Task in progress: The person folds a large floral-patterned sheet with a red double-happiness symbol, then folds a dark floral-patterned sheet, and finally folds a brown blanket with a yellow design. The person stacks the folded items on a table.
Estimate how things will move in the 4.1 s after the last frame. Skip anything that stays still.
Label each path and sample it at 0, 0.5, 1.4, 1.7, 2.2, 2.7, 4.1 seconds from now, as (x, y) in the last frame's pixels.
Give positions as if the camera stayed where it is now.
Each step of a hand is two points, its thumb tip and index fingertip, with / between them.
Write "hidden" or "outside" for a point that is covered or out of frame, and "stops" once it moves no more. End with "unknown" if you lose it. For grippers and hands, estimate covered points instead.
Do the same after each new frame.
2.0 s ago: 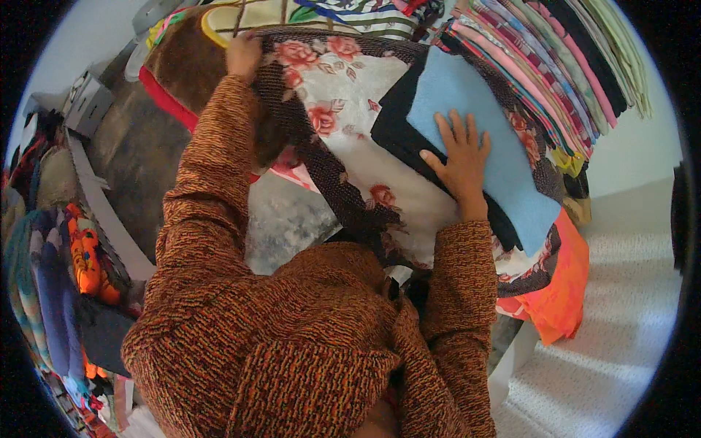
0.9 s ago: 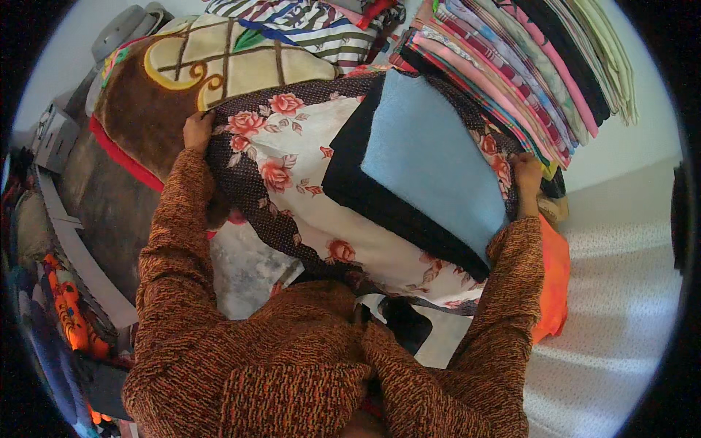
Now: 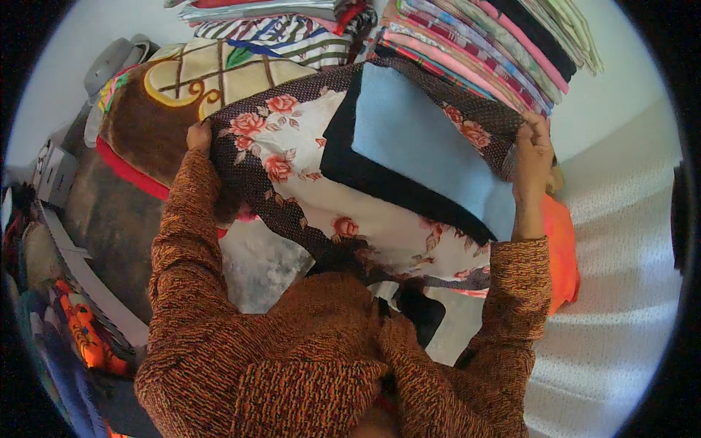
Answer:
rose-patterned cloth with dark dotted border: (361, 181) (373, 175) (357, 194) (364, 202) (378, 210) (382, 212) (422, 154)
left hand: (206, 119)/(201, 123) (204, 123)/(202, 125) (192, 125)/(186, 125) (199, 135)/(190, 133) (311, 265)/(305, 261) (348, 275)/(347, 258) (439, 147)/(456, 137)
right hand: (518, 121)/(518, 113) (567, 70)/(565, 60) (451, 229)/(452, 218) (444, 263)/(446, 257) (404, 301)/(404, 301) (399, 294)/(390, 296) (574, 203)/(564, 189)

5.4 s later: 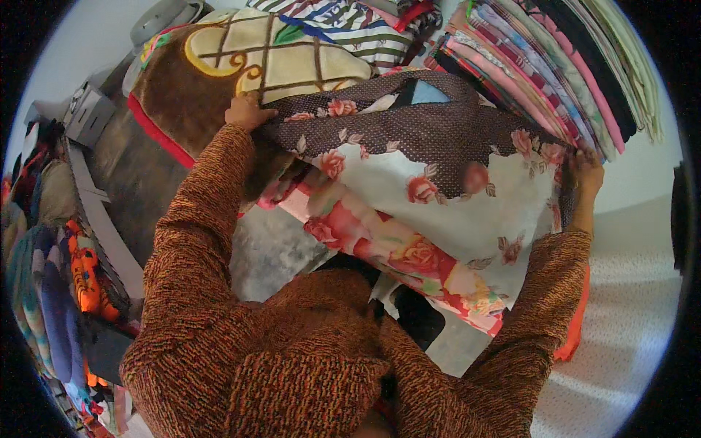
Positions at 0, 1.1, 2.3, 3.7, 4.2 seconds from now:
rose-patterned cloth with dark dotted border: (438, 170) (474, 192) (473, 204) (466, 189) (466, 187)
left hand: (270, 114)/(255, 97) outside (514, 222)/(530, 199) (437, 219)/(450, 198) (451, 201)/(455, 177)
right hand: (573, 149)/(583, 138) (489, 232)/(521, 213) (539, 303)/(542, 300) (388, 153)/(395, 114) (492, 319)/(508, 311)

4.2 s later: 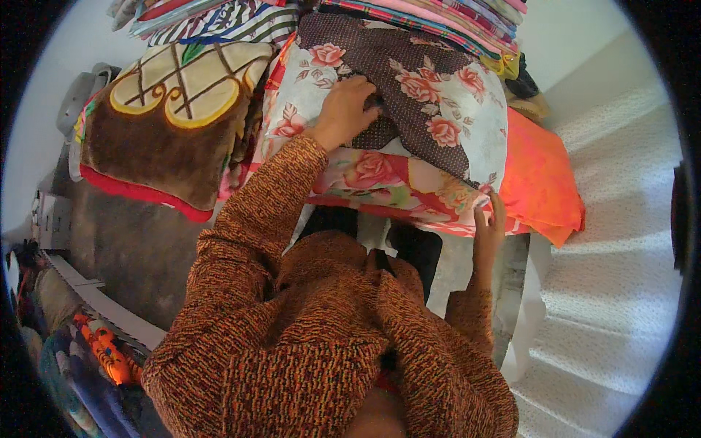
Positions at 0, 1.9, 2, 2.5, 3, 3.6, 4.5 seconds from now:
left hand: (376, 112)/(369, 91) (404, 313)/outside (434, 314)/(557, 37) (494, 321)/(643, 202) (505, 294)/(635, 186) (517, 224)/(591, 141) (284, 167)/(282, 158)
right hand: (477, 208)/(489, 194) (412, 263)/(433, 249) (410, 264)/(432, 249) (408, 264)/(431, 250) (409, 263)/(430, 250) (411, 267)/(432, 255) (411, 262)/(433, 247)

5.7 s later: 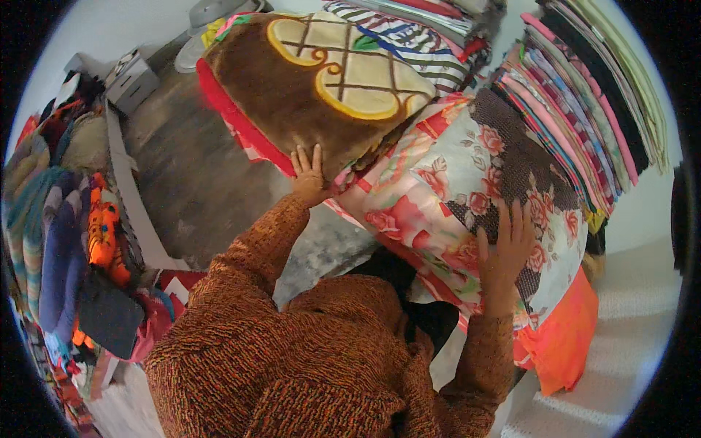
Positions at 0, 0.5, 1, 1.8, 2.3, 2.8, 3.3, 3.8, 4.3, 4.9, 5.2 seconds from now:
brown blanket with yellow design and red trim: (312, 88) (312, 88) (312, 88) (312, 88) (312, 88) (312, 88) (312, 88) (312, 88) (312, 88) (297, 60) (318, 18)
left hand: (334, 193)/(317, 145) (328, 189)/(319, 146) (331, 188)/(319, 149) (343, 184)/(334, 147) (349, 187)/(337, 147) (350, 189)/(339, 148) (346, 184)/(345, 151) (328, 191)/(324, 152) (297, 255)/(290, 238) (298, 249)/(292, 235) (297, 247)/(291, 234)
right hand: (485, 229)/(504, 201) (467, 194)/(488, 166) (469, 195)/(489, 166) (482, 194)/(502, 168) (482, 192)/(502, 168) (481, 194)/(502, 170) (491, 203)/(513, 177) (471, 180)/(482, 146) (342, 183)/(310, 153) (353, 70)/(358, 73) (389, 14)/outside

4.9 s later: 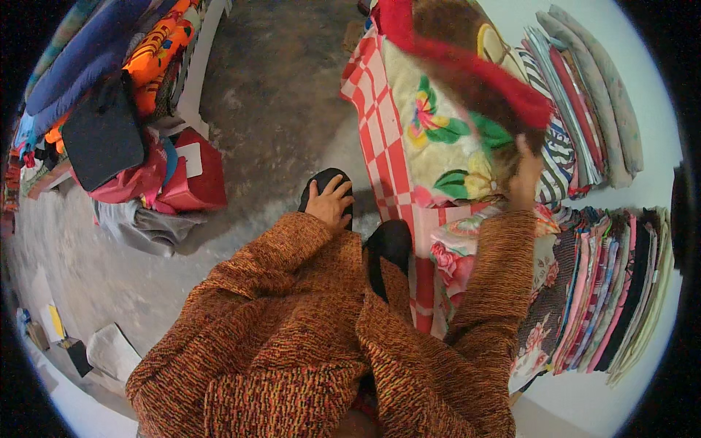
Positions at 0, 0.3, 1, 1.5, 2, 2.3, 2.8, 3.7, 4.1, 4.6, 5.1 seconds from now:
brown blanket with yellow design and red trim: (476, 71) (527, 67) (464, 105) (459, 92) (535, 72) (469, 103) (467, 106) (478, 72) (480, 39) (493, 46) (480, 44)
cream blanket with colorful flowers: (444, 137) (444, 137) (444, 137) (444, 137) (444, 137) (444, 137) (444, 137) (422, 111) (466, 88) (478, 95) (479, 90)
right hand: (520, 135)/(518, 139) (584, 140)/(591, 130) (462, 200)/(478, 193) (457, 170)/(445, 162) (579, 149)/(584, 137) (483, 193)/(480, 192) (481, 196)/(470, 212) (508, 172)/(503, 157) (558, 118)/(546, 103) (555, 121)/(538, 108) (556, 126)/(549, 113)

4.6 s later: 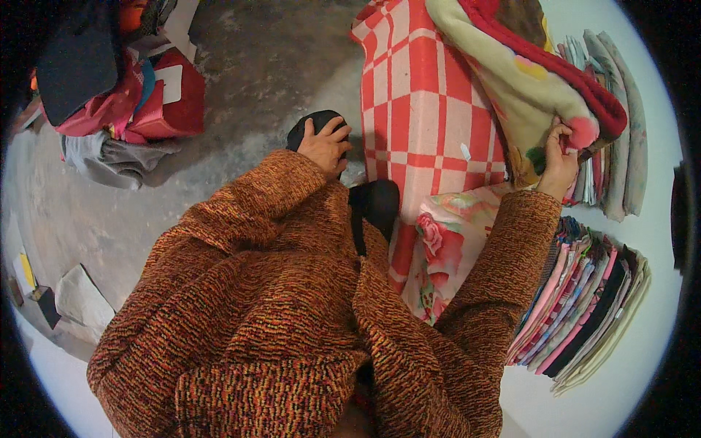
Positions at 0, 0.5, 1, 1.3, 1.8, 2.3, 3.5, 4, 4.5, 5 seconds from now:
brown blanket with yellow design and red trim: (537, 44) (524, 35) (511, 60) (496, 90) (505, 95) (498, 90) (496, 76) stops
cream blanket with colorful flowers: (520, 88) (520, 84) (456, 84) (425, 79) (431, 42) stops
right hand: (575, 140)/(563, 119) (574, 144)/(570, 128) (501, 168)/(494, 161) (443, 179)/(435, 175) (497, 195)/(488, 180) (482, 175)/(490, 173) (461, 138)/(490, 134) stops

